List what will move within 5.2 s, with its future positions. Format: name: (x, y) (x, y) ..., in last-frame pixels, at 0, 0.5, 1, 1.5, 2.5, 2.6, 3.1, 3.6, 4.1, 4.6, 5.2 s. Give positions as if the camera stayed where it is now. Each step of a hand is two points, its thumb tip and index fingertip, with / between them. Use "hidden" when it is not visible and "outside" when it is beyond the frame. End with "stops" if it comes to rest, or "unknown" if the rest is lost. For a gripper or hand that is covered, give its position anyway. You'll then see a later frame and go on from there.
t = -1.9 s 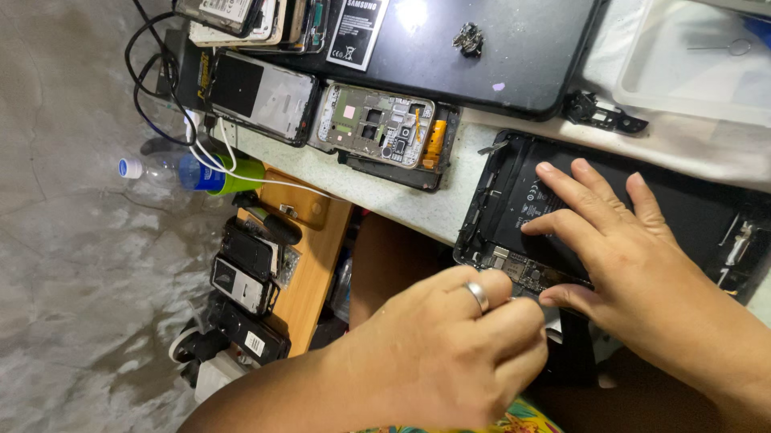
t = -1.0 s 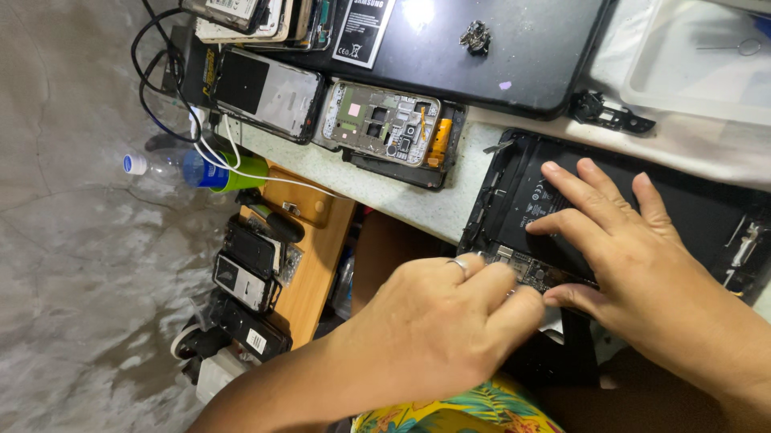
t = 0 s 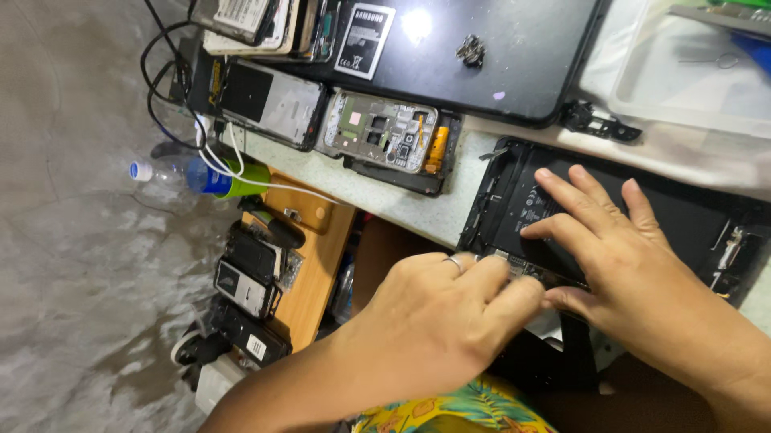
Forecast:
opened black tablet: (617, 235) (616, 235) (615, 239) (612, 238) (583, 218) (583, 216) (583, 220) (589, 220) (597, 224) (600, 225) (610, 247)
precision screwdriver with red cap: hidden hidden hidden (448, 269) (442, 276) (442, 273) (443, 279) (462, 287) hidden hidden hidden
left hand: (522, 316)/(514, 305) (508, 326)/(518, 301) (498, 306)/(507, 278) (453, 255)/(452, 255) (436, 304)/(427, 294) (437, 302)/(429, 291) (442, 306)/(435, 294) (454, 310)/(446, 317) (499, 353)/(498, 318) (492, 321)/(478, 314) (491, 317)/(512, 267)
right hand: (546, 297)/(534, 232) (548, 296)/(532, 234) (544, 302)/(532, 236) (537, 301)/(529, 235) (543, 302)/(531, 230) (543, 299)/(533, 230) (542, 301)/(533, 230) (542, 300)/(531, 229) (546, 298)/(535, 229) (546, 297)/(534, 230) (660, 182)/(644, 170)

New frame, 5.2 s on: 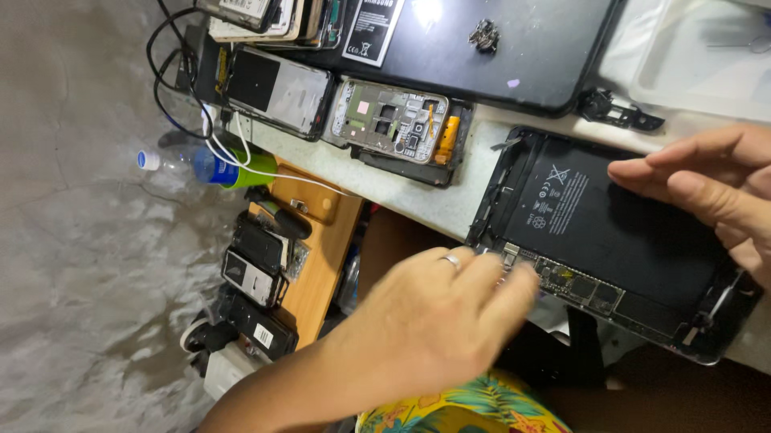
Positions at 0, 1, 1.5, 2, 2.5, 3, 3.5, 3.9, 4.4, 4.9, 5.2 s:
precision screwdriver with red cap: hidden hidden hidden hidden hidden hidden (492, 272) (469, 266) (438, 258) (443, 268) (437, 278)
left hand: (501, 318)/(524, 268) (497, 321)/(505, 301) (498, 314)/(503, 295) (497, 313)/(506, 287) (488, 312)/(501, 287) (476, 292)/(483, 265) (466, 289)/(471, 261) (450, 280)/(452, 257) (429, 280)/(419, 256) (445, 289)/(435, 275) (443, 296)/(430, 289)
right hand: (676, 182)/(659, 169) (623, 212)/(601, 188) (569, 232)/(603, 241) (565, 240)/(561, 201) (554, 265)/(539, 233) (551, 273)/(538, 238) (534, 280)/(532, 257) (526, 137)/(525, 136) (595, 51)/(608, 61) (603, 289)/(606, 208) (615, 306)/(611, 210)

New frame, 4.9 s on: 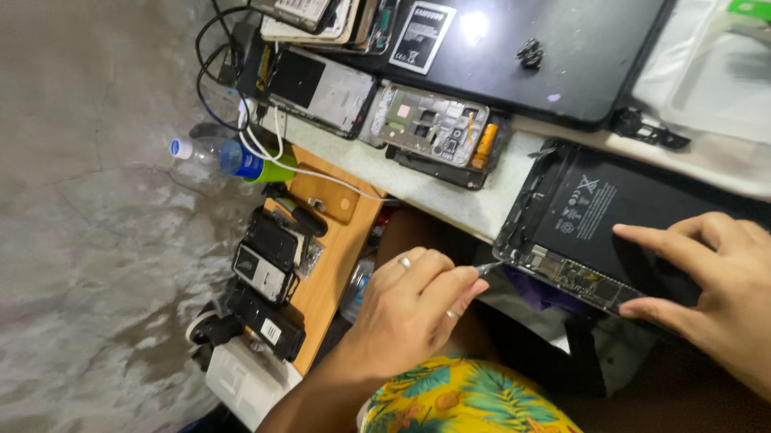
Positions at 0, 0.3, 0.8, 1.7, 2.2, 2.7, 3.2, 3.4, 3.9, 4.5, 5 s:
opened black tablet: (644, 249) (642, 255) (639, 254) (627, 246) (619, 241) (615, 234) (616, 239) (615, 240) (634, 246) (634, 267) (623, 248)
precision screwdriver with red cap: (481, 271) (474, 280) (469, 276) (478, 263) (470, 238) (461, 265) (462, 269) (466, 269) (467, 262) (518, 296) (535, 305)
left hand: (480, 291)/(473, 276) (478, 298)/(468, 289) (471, 292)/(461, 289) (471, 274)/(466, 266) (461, 238)/(454, 235) (457, 273)/(444, 265) (462, 279)/(451, 270) (468, 280)/(457, 271) (468, 278)/(460, 269) (517, 305)/(509, 298) (533, 315)/(524, 311)
right hand: (621, 307)/(628, 229) (631, 325)/(630, 232) (653, 344)/(646, 237) unknown

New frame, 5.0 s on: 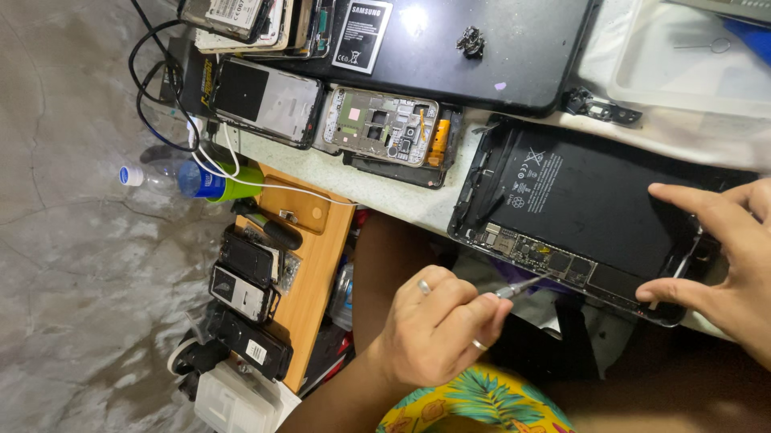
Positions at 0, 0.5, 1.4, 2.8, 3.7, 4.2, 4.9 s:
opened black tablet: (588, 219) (581, 217) (588, 218) (578, 218) (584, 216) (581, 208) (575, 208)
precision screwdriver with red cap: (504, 292) (523, 304) (555, 310) (476, 282) (465, 275) (488, 279) (476, 267)
left hand: (504, 302)/(492, 300) (526, 314)/(515, 313) (569, 320)/(555, 325) (477, 291)/(462, 305) (464, 287)/(451, 293) (489, 283)/(468, 296) (484, 264)/(456, 279)
right hand: (640, 301)/(659, 197) (639, 294)/(658, 191) (640, 289)/(661, 186) (672, 256)/(662, 192) (601, 285)/(599, 242) (592, 315)/(567, 274) (579, 315)/(562, 284)

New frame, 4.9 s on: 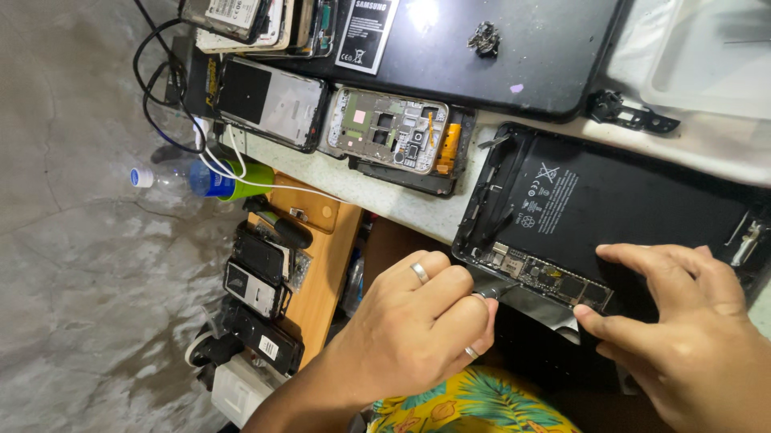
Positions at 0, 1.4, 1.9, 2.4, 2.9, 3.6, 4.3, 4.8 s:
opened black tablet: (605, 233) (689, 270) (647, 266) (635, 276) (601, 287) (601, 287) (590, 256) (585, 253)
precision screwdriver with red cap: (488, 295) hidden hidden (755, 81) stops
curved metal tweezers: hidden outside outside (748, 251) (641, 304) (516, 284) (480, 292) (490, 281)
left hand: (493, 307)/(460, 325) outside outside (727, 214)/outside (584, 323)/(598, 310) (491, 287)/(502, 270) (446, 282)/(471, 290) (455, 278)/(482, 286)
right hand: (602, 352)/(585, 317) (642, 278)/(698, 312) (654, 259)/(668, 246) (743, 243)/outside (638, 305)/(641, 271) (691, 280)/(656, 232) (660, 251)/(662, 223) (608, 338)/(612, 229)

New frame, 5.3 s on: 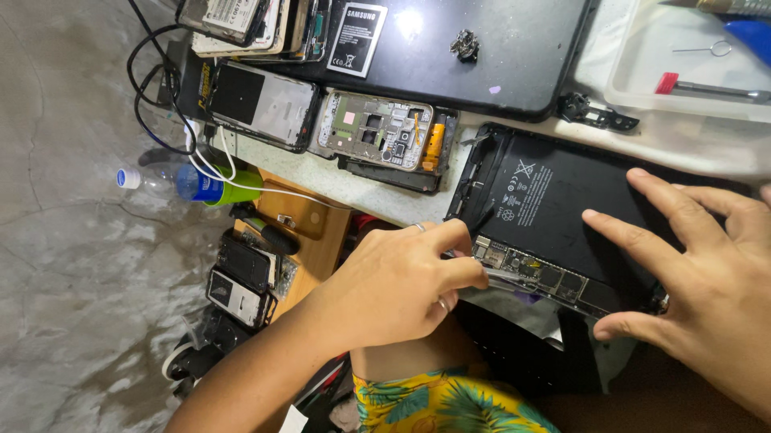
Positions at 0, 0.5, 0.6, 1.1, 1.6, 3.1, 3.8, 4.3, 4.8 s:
curved metal tweezers: (492, 275) (480, 278) (480, 280) (469, 274) (439, 246) (420, 255) (423, 257) (424, 273) (415, 275)
left hand: (446, 295)/(475, 285) (444, 309)/(475, 291) (456, 306)/(477, 291) (426, 288)/(453, 278) (396, 265)/(425, 247) (397, 280)/(406, 251) (403, 280)/(408, 256) (403, 290)/(409, 271) (393, 302)/(409, 279)

